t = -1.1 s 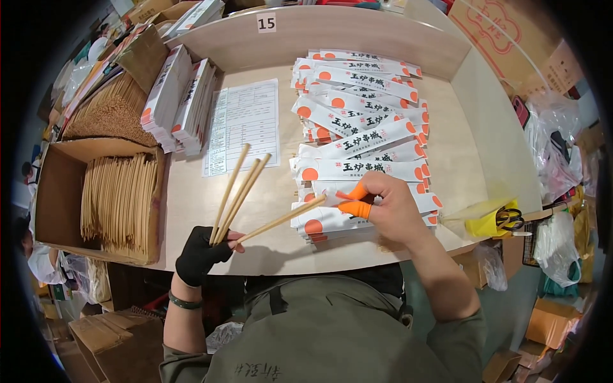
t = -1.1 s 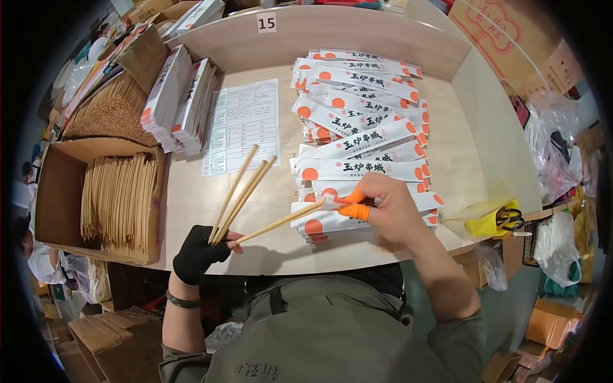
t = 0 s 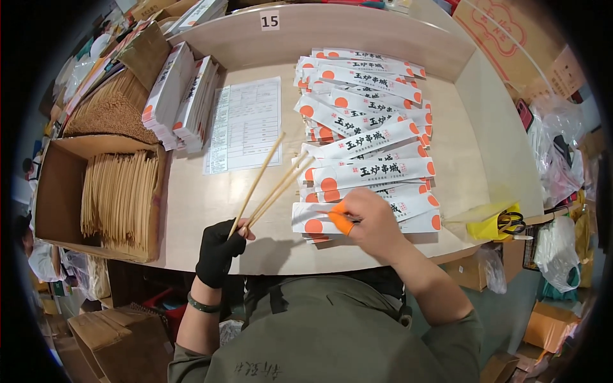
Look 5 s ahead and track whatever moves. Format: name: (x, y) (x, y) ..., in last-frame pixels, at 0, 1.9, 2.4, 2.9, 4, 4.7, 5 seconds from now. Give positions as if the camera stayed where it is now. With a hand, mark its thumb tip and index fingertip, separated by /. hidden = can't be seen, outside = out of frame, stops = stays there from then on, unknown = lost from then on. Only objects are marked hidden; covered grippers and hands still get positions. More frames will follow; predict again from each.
bunch of wooden chopsticks: hidden (231, 232) (222, 190) (223, 184) (203, 158) (209, 188) (227, 196)
white and orange chopstick sleeve: (378, 210) (397, 148) stops
white and orange chopstick sleeve: hidden (364, 221) (364, 221) (369, 218) (342, 211) (362, 171) (362, 171)
left hand: (243, 228)/(249, 225) (226, 219)/(233, 217) (265, 236)/(271, 219) (249, 230)/(252, 226) (269, 208)/(270, 208) (224, 229)/(220, 227) (224, 231)/(217, 225)
right hand: (337, 221)/(344, 215) (208, 259)/(207, 192) (316, 232)/(313, 205) (329, 234)/(336, 229) (296, 231)/(295, 218) (335, 217)/(343, 214) (331, 220)/(334, 215)

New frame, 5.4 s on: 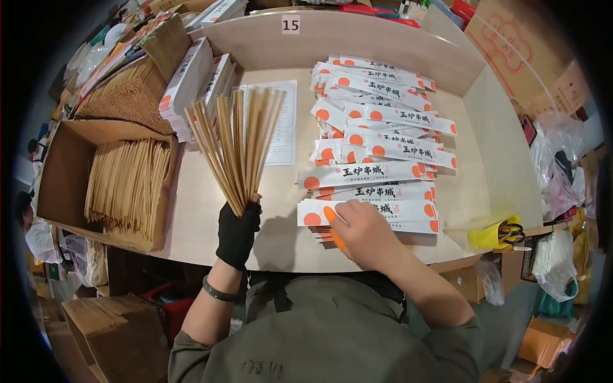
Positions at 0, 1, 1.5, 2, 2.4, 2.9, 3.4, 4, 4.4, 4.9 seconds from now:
bunch of wooden chopsticks: (235, 153) (218, 169) (226, 160) (242, 170) (240, 177) (251, 191) (250, 191) (220, 129) (237, 164) (216, 186)
white and orange chopstick sleeve: (372, 211) (367, 217) (356, 199) (374, 171) (374, 171) (374, 171) (374, 171) hidden hidden hidden
white and orange chopstick sleeve: hidden hidden hidden (375, 214) (381, 213) (383, 203) (382, 207) (377, 177) (385, 174) (385, 174)
white and orange chopstick sleeve: hidden hidden hidden hidden hidden hidden hidden hidden (378, 219) (390, 208)
left hand: (256, 199)/(258, 201) (253, 214)/(252, 203) (281, 194)/(291, 198) (261, 210)/(266, 209) (243, 220)/(245, 223) (241, 235)/(238, 244) (236, 235)/(230, 244) (254, 175)/(257, 179) (254, 206)/(255, 207) (232, 222)/(231, 226)
right hand: (337, 230)/(340, 220) (317, 228)/(320, 219) (319, 213)/(321, 209) (339, 236)/(340, 227) (339, 221)/(348, 217) (347, 211)/(354, 207) (349, 217)/(355, 212) (338, 206)/(339, 193) (341, 233)/(347, 230) (353, 213)/(365, 213)

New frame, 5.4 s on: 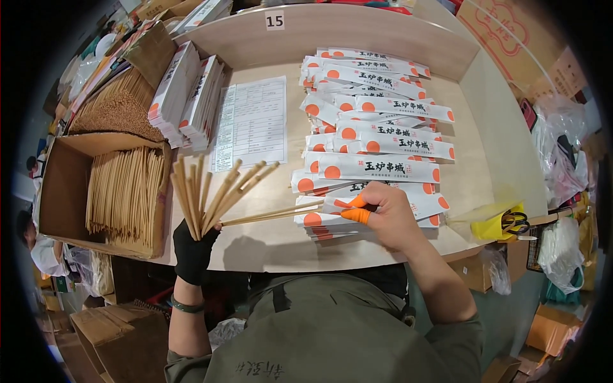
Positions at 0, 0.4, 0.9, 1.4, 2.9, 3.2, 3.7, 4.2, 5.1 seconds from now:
bunch of wooden chopsticks: (207, 196) (207, 146) (226, 174) (208, 188) (209, 183) (210, 193) (198, 188) (209, 166) (226, 189)
white and orange chopstick sleeve: (385, 204) (359, 182) (365, 174) (365, 174) (365, 174) (365, 174) (365, 174) (365, 174) hidden
white and orange chopstick sleeve: hidden hidden (371, 210) (392, 199) (375, 152) (375, 152) (375, 152) (375, 152) hidden
white and orange chopstick sleeve: hidden hidden hidden hidden (370, 211) (380, 203) (384, 202) (362, 210) (377, 159)
left hand: (215, 224)/(212, 221) (263, 194)/(266, 194) (244, 215)/(248, 214) (234, 231)/(233, 230) (228, 224)/(229, 225) (221, 230)/(221, 232) (215, 231)/(215, 232) (239, 218)/(246, 214) (230, 228)/(229, 230)
right hand: (346, 216)/(352, 212) (314, 210)/(316, 191) (329, 228)/(336, 222) (347, 201)/(358, 200) (336, 219)/(344, 217) (343, 210)/(356, 208) (350, 215)/(356, 208) (323, 226)/(322, 214) (339, 208)/(352, 209)

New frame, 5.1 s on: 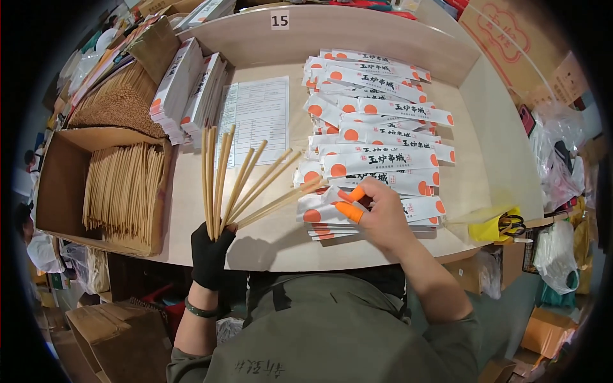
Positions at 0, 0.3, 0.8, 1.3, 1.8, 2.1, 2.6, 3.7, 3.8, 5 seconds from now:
bunch of wooden chopsticks: (228, 187) (247, 197) (243, 154) (232, 181) (230, 193) (239, 143) (232, 169) (253, 171) (253, 170) (244, 194)
white and orange chopstick sleeve: (385, 204) (377, 207) (362, 170) (367, 167) (367, 167) (367, 167) hidden hidden hidden hidden
white and orange chopstick sleeve: hidden hidden (374, 214) (374, 213) (379, 207) (338, 204) (344, 173) stops
white and orange chopstick sleeve: hidden hidden hidden hidden hidden hidden (374, 216) (374, 157) stops
left hand: (231, 225)/(229, 228) (234, 228)/(230, 227) (250, 198)/(254, 202) (237, 220)/(238, 227) (228, 236)/(225, 236) (264, 203)/(272, 202) (242, 210)/(246, 211) (236, 205)/(236, 202) (238, 205)/(237, 201) (234, 238)/(233, 241)
right hand: (341, 208)/(354, 209) (340, 217)/(348, 210) (334, 233)/(334, 227) (333, 229)/(339, 225) (340, 214)/(346, 211) (297, 229)/(292, 205) (336, 228)/(339, 224) (333, 232)/(337, 227) (334, 231)/(339, 228) (334, 218)/(344, 215)

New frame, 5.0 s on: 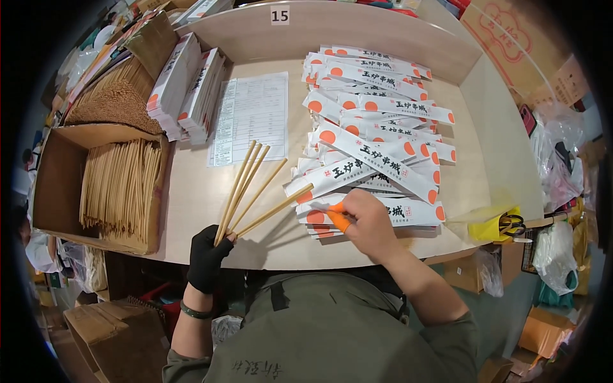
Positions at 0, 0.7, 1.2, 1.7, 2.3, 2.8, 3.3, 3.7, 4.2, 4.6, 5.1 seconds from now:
bunch of wooden chopsticks: (242, 191) (227, 131) (278, 127) (248, 160) (271, 214) (264, 220) (248, 148) (278, 179) (279, 223) (273, 220) hidden
white and orange chopstick sleeve: (378, 210) (341, 187) (359, 165) hidden hidden hidden hidden hidden hidden hidden hidden
white and orange chopstick sleeve: hidden hidden (367, 212) (377, 214) (388, 201) (377, 205) (382, 182) stops
white and orange chopstick sleeve: hidden hidden hidden hidden hidden hidden (379, 210) (382, 210) (385, 203) (387, 204) (353, 212)
left hand: (233, 237)/(232, 239) (255, 174)/(271, 159) (276, 180)/(284, 176) (239, 206)/(247, 209) (233, 241)/(234, 239) (231, 237)/(235, 226) (237, 195)/(248, 198) (250, 223)/(258, 223) (235, 241)/(236, 240) (223, 237)/(223, 233) (268, 220)/(270, 185)
right hand: (334, 216)/(345, 214) (308, 206)/(305, 197) (368, 172)/(367, 156) (331, 231)/(337, 229) (345, 209)/(354, 207) (338, 224)/(340, 215) (334, 232)/(337, 228) (340, 231)/(344, 226) (343, 212)/(353, 207) (347, 213)/(354, 207) (298, 224)/(294, 212)

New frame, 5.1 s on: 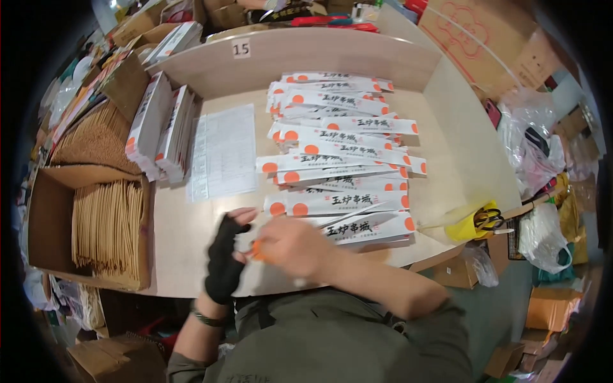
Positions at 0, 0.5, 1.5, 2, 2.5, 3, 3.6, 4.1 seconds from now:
large bunch of wooden chopsticks: hidden hidden hidden hidden (203, 206) (214, 212) (206, 238) (181, 179)
white and orange chopstick sleeve: (321, 235) (331, 142) hidden hidden hidden hidden hidden hidden
white and orange chopstick sleeve: hidden (342, 232) (342, 232) (342, 232) (348, 226) (351, 233) (356, 227) (325, 220)
left hand: (241, 252)/(241, 220) (131, 243)/(119, 234) (127, 246)/(114, 243) (239, 190)/(236, 178) (246, 258)/(247, 237) (239, 256)/(239, 250) (212, 267)/(200, 257) (244, 235)/(240, 230)
right hand: (272, 252)/(266, 242) (349, 145)/(352, 144) (307, 210)/(298, 195) (201, 272)/(196, 240) (288, 248)/(289, 214) (310, 254)/(311, 249) (311, 236)/(320, 234) (282, 243)/(281, 222)

